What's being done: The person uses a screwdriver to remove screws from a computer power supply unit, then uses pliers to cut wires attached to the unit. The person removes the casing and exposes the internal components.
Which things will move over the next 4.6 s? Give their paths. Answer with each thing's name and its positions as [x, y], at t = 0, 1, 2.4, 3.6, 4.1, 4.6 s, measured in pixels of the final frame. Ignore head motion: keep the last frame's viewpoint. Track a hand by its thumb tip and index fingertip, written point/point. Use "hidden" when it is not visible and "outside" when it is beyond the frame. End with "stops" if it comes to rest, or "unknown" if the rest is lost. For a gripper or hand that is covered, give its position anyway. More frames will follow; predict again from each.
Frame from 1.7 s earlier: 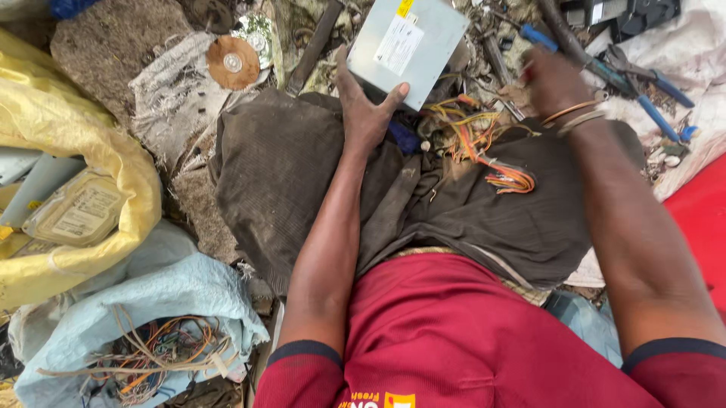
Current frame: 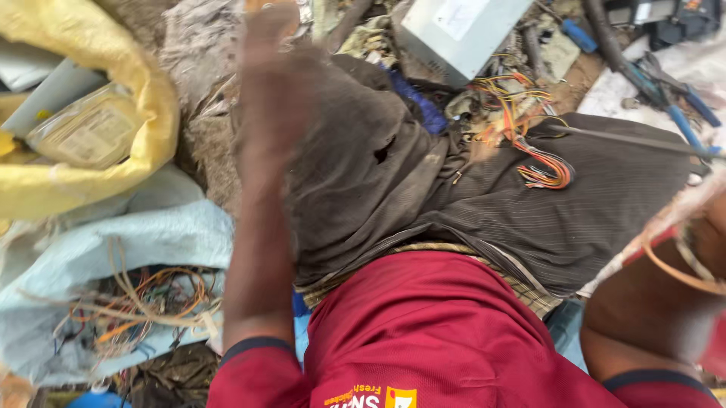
gray power supply unit with wires: [465, 27] [469, 31] [469, 39] [476, 40] [479, 30] [480, 31]
long screwdriver with orange-red handle: [658, 144] [577, 58] [596, 94] [623, 114] [651, 133] [656, 124]
left hand: [312, 62]/[299, 25] [474, 95]/[489, 80] [465, 103]/[491, 80] [444, 101]/[447, 41] [464, 91]/[445, 30] [461, 90]/[443, 30]
right hand: outside/[718, 149] outside/[640, 62] [638, 113]/[654, 92] [652, 130]/[667, 109] [667, 159]/[686, 144] [686, 152]/[716, 131]

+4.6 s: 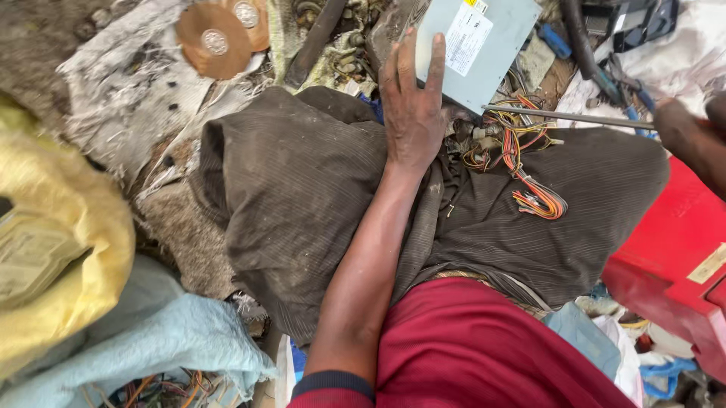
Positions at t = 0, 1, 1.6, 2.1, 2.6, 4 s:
gray power supply unit with wires: [475, 45] [477, 44] [476, 40] [474, 35] [471, 36] [455, 44]
long screwdriver with orange-red handle: [624, 122] [616, 109] [628, 104] [620, 97] [624, 78] [584, 54]
left hand: [442, 93]/[433, 42] [441, 87]/[440, 39] [452, 91]/[436, 32] [445, 86]/[437, 28] [444, 80]/[435, 23] [435, 87]/[424, 28]
right hand: [651, 154]/[673, 130] [662, 147]/[664, 131] [652, 110]/[652, 103] [640, 86]/[647, 70] [644, 73]/[650, 59] [604, 91]/[614, 74]

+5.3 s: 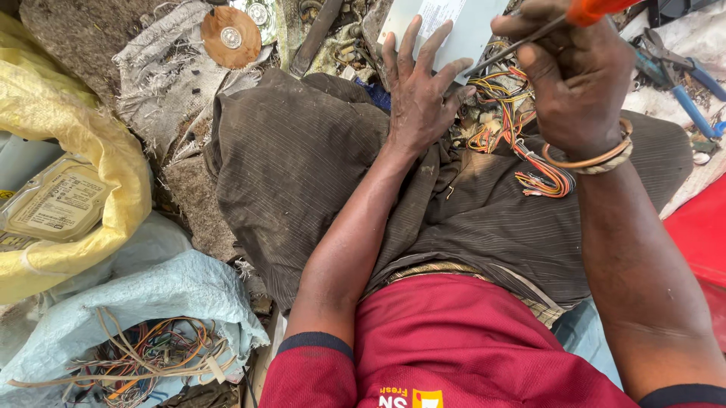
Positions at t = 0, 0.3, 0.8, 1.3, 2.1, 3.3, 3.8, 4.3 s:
gray power supply unit with wires: [445, 25] [444, 28] [450, 19] [452, 12] [460, 12] [447, 3] [442, 1] [464, 2]
long screwdriver with orange-red handle: [561, 20] [562, 20] [619, 64] [562, 31] outside [480, 14] [485, 41] [608, 4]
left hand: [473, 93]/[469, 70] [474, 87]/[469, 76] [477, 74]/[464, 73] [114, 118]/[24, 133] [425, 49]/[428, 19] [431, 65]/[415, 16] [440, 69]/[422, 25] [447, 55]/[436, 24]
right hand: [513, 47]/[530, 20] [525, 43]/[530, 27] [606, 73]/[612, 69] [571, 65]/[561, 53] outside outside [526, 20]/[538, 10] [632, 1]/outside

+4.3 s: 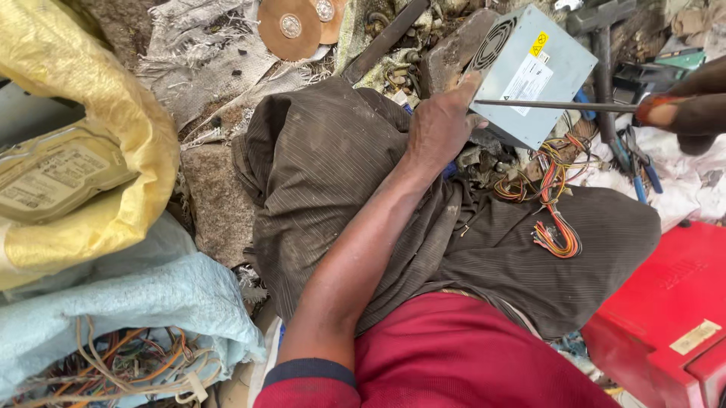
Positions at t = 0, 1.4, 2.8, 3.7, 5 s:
gray power supply unit with wires: [531, 77] [541, 83] [536, 99] stops
long screwdriver with orange-red handle: [618, 108] [611, 66] [575, 85] [570, 72] [580, 78]
left hand: [479, 105]/[477, 74] [542, 104]/[556, 86] [516, 109]/[522, 89] [510, 105]/[513, 88] [506, 108]/[508, 89]
right hand: [637, 112]/[653, 106] [612, 112]/[621, 102] [590, 112]/[596, 111] [591, 115]/[598, 113] [586, 120]/[601, 115]

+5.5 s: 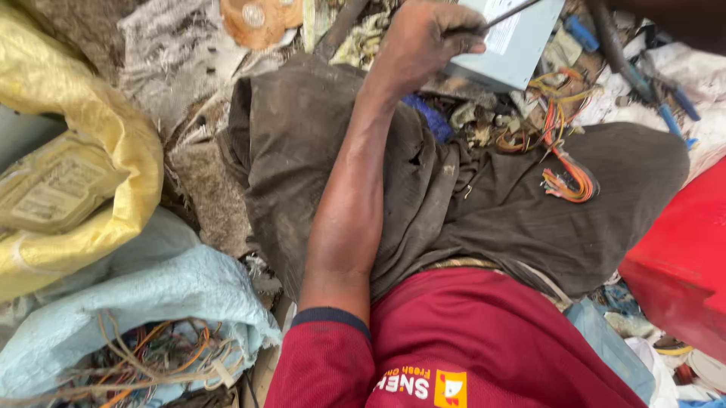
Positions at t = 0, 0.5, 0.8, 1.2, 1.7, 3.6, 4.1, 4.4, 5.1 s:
gray power supply unit with wires: [508, 34] [502, 31] [488, 29] [499, 27] [499, 27] [501, 35] stops
long screwdriver with orange-red handle: [520, 9] [499, 5] [535, 3] [661, 42] [667, 99] hidden hidden hidden outside
left hand: [482, 46]/[481, 28] [478, 42]/[476, 30] [458, 48]/[455, 36] [450, 38]/[438, 40] outside [473, 34]/outside [477, 37]/outside [477, 37]/outside [483, 43]/outside
right hand: [582, 50]/[599, 41] [553, 37]/[574, 30] [516, 5]/outside [652, 44]/[681, 23] [697, 73]/[671, 92] unknown

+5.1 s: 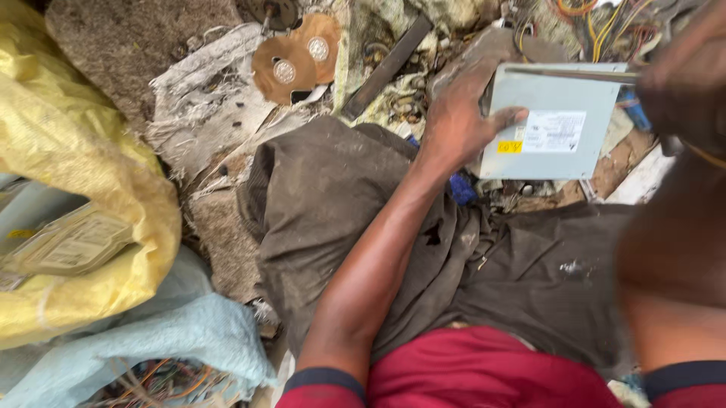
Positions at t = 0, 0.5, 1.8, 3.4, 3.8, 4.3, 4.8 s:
gray power supply unit with wires: [550, 122] [555, 123] [561, 126] [559, 129] [555, 125] [547, 126] [537, 116]
hammer with dark handle: hidden [664, 76] [664, 76] [664, 76] [664, 76] [664, 76] [672, 61]
long screwdriver with orange-red handle: [613, 77] [706, 51] [684, 91] outside outside [591, 183] [591, 183]
left hand: [526, 114]/[501, 55] [535, 121]/[507, 63] [543, 128]/[524, 67] [543, 124]/[526, 78] [529, 115]/[496, 67] [504, 99]/[458, 68] [504, 86]/[458, 48]
right hand: [666, 53]/[679, 35] [720, 88]/[721, 73] outside outside outside [646, 122]/[671, 109] [615, 130]/[683, 83]

